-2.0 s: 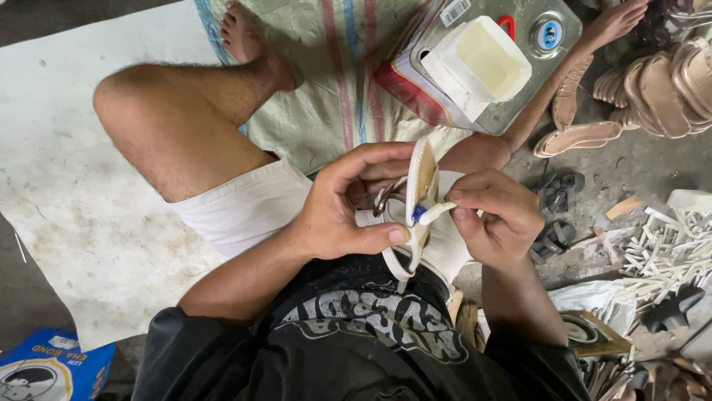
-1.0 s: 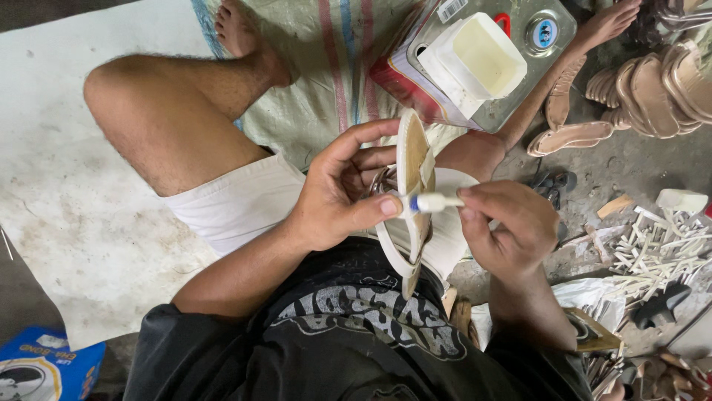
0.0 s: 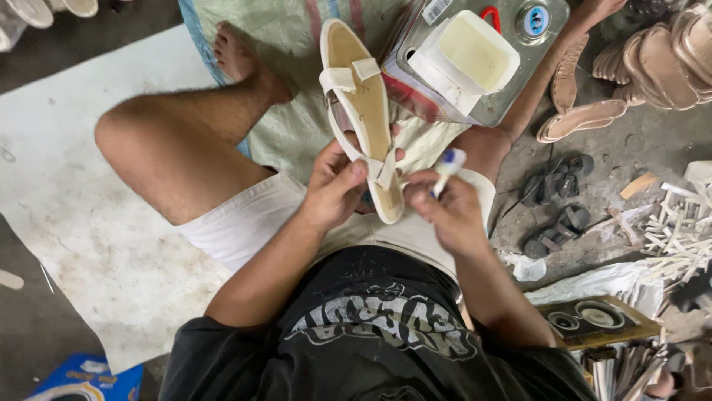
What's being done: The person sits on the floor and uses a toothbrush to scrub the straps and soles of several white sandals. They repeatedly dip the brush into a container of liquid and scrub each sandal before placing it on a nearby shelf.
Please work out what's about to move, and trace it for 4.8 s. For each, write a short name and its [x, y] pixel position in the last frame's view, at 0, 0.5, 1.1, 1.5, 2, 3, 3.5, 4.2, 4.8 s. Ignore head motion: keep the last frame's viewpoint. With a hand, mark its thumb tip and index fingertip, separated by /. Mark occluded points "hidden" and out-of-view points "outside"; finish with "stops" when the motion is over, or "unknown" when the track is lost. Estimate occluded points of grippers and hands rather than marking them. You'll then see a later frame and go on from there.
blue and white toothbrush: [443, 178] [498, 66] [445, 157] [438, 175] [429, 191] [434, 207] [439, 201] [435, 237] [503, 193]
white sandal with tan sole: [365, 120] [358, 139] [407, 171] [398, 161] [383, 145] [344, 136] [354, 136] [358, 136] [398, 133]
left hand: [358, 167]/[375, 135] [347, 166]/[367, 151] [380, 203]/[401, 196] [378, 198]/[397, 195] [373, 184]/[387, 186] [367, 190]/[373, 182] [374, 189]/[379, 187] [356, 176]/[370, 177] [400, 190]/[393, 170]
right hand: [419, 193]/[414, 176] [506, 74]/[504, 63] [449, 166]/[450, 153] [442, 177]/[443, 169] [432, 192]/[438, 187] [442, 209]/[444, 200] [446, 204]/[448, 196] [441, 233]/[444, 220] [454, 177]/[472, 171]

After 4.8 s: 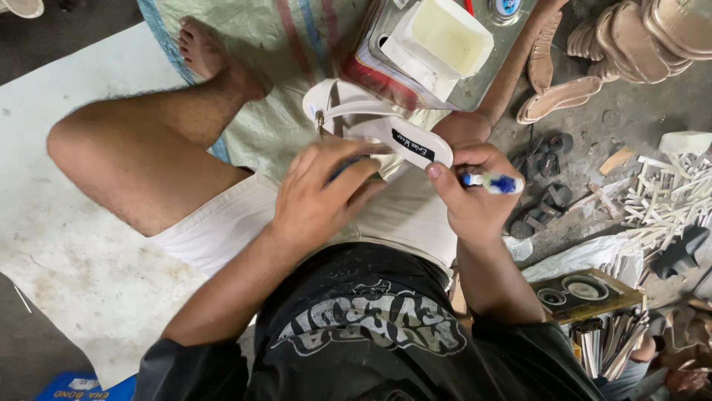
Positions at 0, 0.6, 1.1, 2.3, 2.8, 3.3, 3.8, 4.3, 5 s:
blue and white toothbrush: [485, 182] [479, 43] [442, 159] [425, 172] [434, 158] [427, 169] [478, 175] [419, 166] [411, 200]
white sandal with tan sole: [376, 125] [362, 147] [351, 154] [385, 176] [377, 210] [357, 224] [351, 214] [367, 196] [368, 192]
left hand: [381, 185]/[372, 165] [372, 175]/[345, 133] [352, 173]/[330, 180] [379, 206]/[367, 147] [364, 209]/[381, 151] [355, 210]/[380, 147] [350, 184]/[371, 147] [356, 186]/[367, 195] [355, 179]/[371, 189]
right hand: [436, 168]/[454, 161] [489, 52]/[488, 40] [449, 164]/[445, 150] [427, 176]/[433, 161] [437, 160]/[440, 152] [434, 168]/[437, 162] [488, 189]/[478, 172] [427, 167]/[428, 160] [420, 194]/[422, 188]

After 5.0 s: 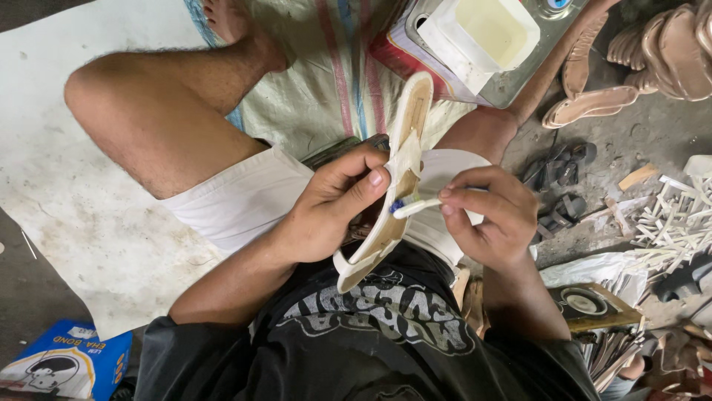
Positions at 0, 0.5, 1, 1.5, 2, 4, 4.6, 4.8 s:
blue and white toothbrush: [436, 202] [441, 181] [411, 225] [412, 231] [470, 259] hidden [480, 155] [523, 80]
white sandal with tan sole: [394, 189] [392, 185] [376, 152] [374, 157] [365, 217] hidden hidden hidden
white sandal with tan sole: hidden hidden hidden hidden hidden hidden [407, 125] [368, 140]
left hand: [383, 175]/[396, 187] [379, 171]/[393, 182] [359, 156]/[377, 158] [356, 148]/[374, 153] [354, 134]/[406, 170] [402, 5]/outside [390, 192]/[390, 52] [382, 187]/[349, 90]
right hand: [445, 197]/[449, 190] [446, 183]/[451, 177] [412, 221]/[417, 215] [413, 229]/[418, 225] [436, 224]/[456, 193] unknown

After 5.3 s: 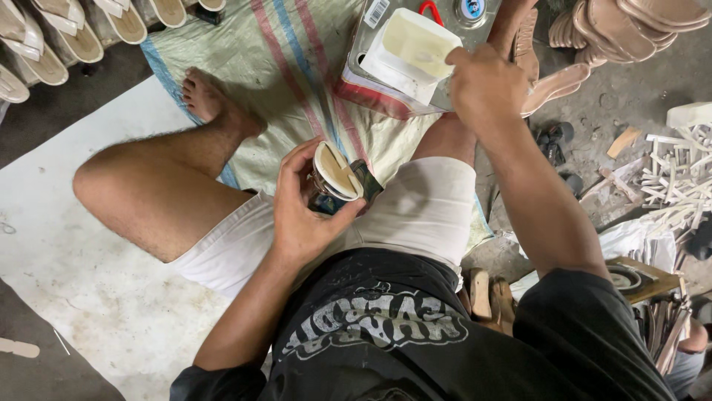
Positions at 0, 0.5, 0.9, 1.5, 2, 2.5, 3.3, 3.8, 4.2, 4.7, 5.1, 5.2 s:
blue and white toothbrush: [445, 57] [407, 174] [392, 180] [393, 186] [399, 192] [410, 186] [403, 204] [412, 208] [412, 199] [410, 197] [423, 214] [470, 210]
white sandal with tan sole: [337, 174] [331, 158] [328, 159] [356, 181] [365, 199] [369, 212] [371, 227] [365, 214] [365, 210] [364, 213] [358, 211] [351, 198]
left hand: [361, 202]/[314, 148] [366, 192]/[336, 180] [366, 195]/[343, 191] [377, 217]/[344, 197] [383, 240]/[345, 181] [373, 262]/[354, 176] [356, 251]/[351, 163] [345, 226]/[332, 150] [347, 223]/[332, 146] [346, 223]/[333, 149] [324, 211]/[323, 145] [304, 200]/[305, 139]
right hand: [457, 69]/[451, 60] [417, 179]/[415, 161] [398, 188]/[399, 174] [400, 191]/[403, 179] [404, 196]/[407, 186] [412, 188]/[415, 179] [406, 198]/[407, 191] [416, 202]/[417, 198] [419, 194]/[418, 190] [417, 192]/[416, 188] [426, 210]/[428, 204] [440, 232]/[431, 203]

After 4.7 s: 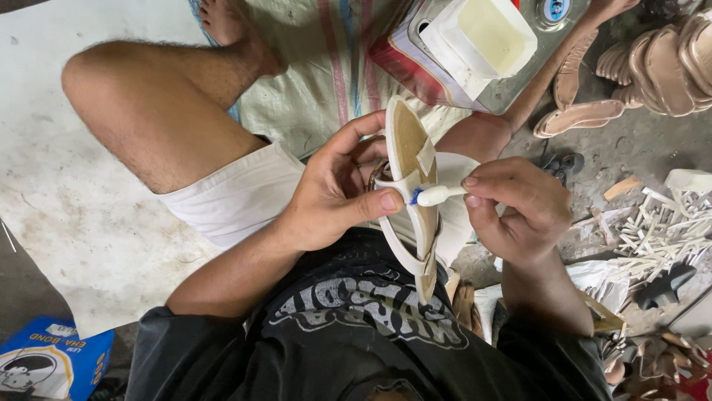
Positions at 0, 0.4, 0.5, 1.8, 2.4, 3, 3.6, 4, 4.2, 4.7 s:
blue and white toothbrush: [461, 190] [464, 211] [512, 218] [508, 119] [453, 158] [443, 180] [449, 199] [452, 198] [457, 187] [455, 199]
white sandal with tan sole: [412, 195] [407, 191] [403, 176] [377, 129] [410, 154] [400, 132] [380, 122] [379, 122] [398, 140] [391, 129]
left hand: [393, 201]/[393, 115] [375, 182]/[382, 108] [356, 165]/[364, 95] [363, 151]/[385, 137] [394, 185]/[410, 177] [391, 162]/[405, 155] [384, 157]/[397, 132] [390, 167]/[399, 155] [398, 179]/[410, 164] [395, 168]/[410, 137]
right hand: [469, 186]/[473, 182] [468, 207]/[475, 202] [473, 233]/[471, 200] [517, 128]/[515, 116] [457, 161]/[460, 150] [447, 183]/[453, 177] [453, 198]/[457, 190] [459, 199]/[462, 189] [463, 191]/[466, 182] [459, 203]/[465, 195]

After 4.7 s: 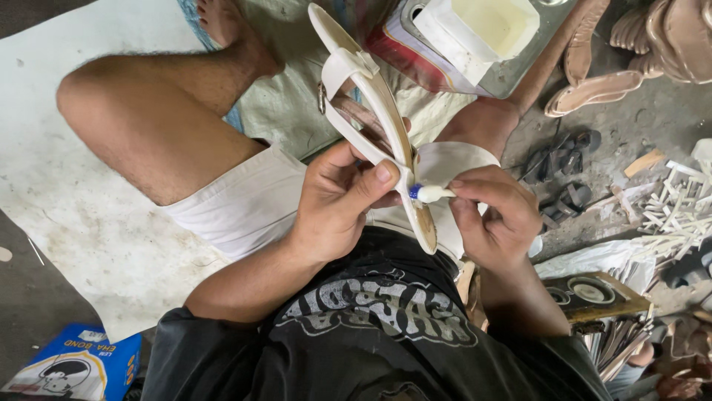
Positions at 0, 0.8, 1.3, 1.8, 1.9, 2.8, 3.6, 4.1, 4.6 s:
blue and white toothbrush: [451, 193] [516, 207] [517, 56] [527, 90] [499, 108] [426, 197] [461, 144] [456, 164] [584, 197]
white sandal with tan sole: [378, 125] [413, 117] [412, 115] [374, 132] [377, 138] [388, 145] [402, 193] [385, 207] [380, 199]
left hand: [384, 165]/[398, 132] [408, 167]/[407, 148] [409, 156]/[388, 126] [388, 155]/[362, 126] [390, 164]/[361, 144] [388, 162]/[372, 148] [386, 201]/[408, 146] [379, 201]/[406, 149] [377, 170]/[400, 153]
right hand: [455, 197]/[460, 189] [463, 175]/[488, 170] [520, 80]/[523, 68] [532, 90]/[526, 78] [510, 120]/[504, 108] [429, 203]/[430, 191] [463, 150]/[472, 137] [465, 160]/[466, 156] [574, 205]/[562, 179]

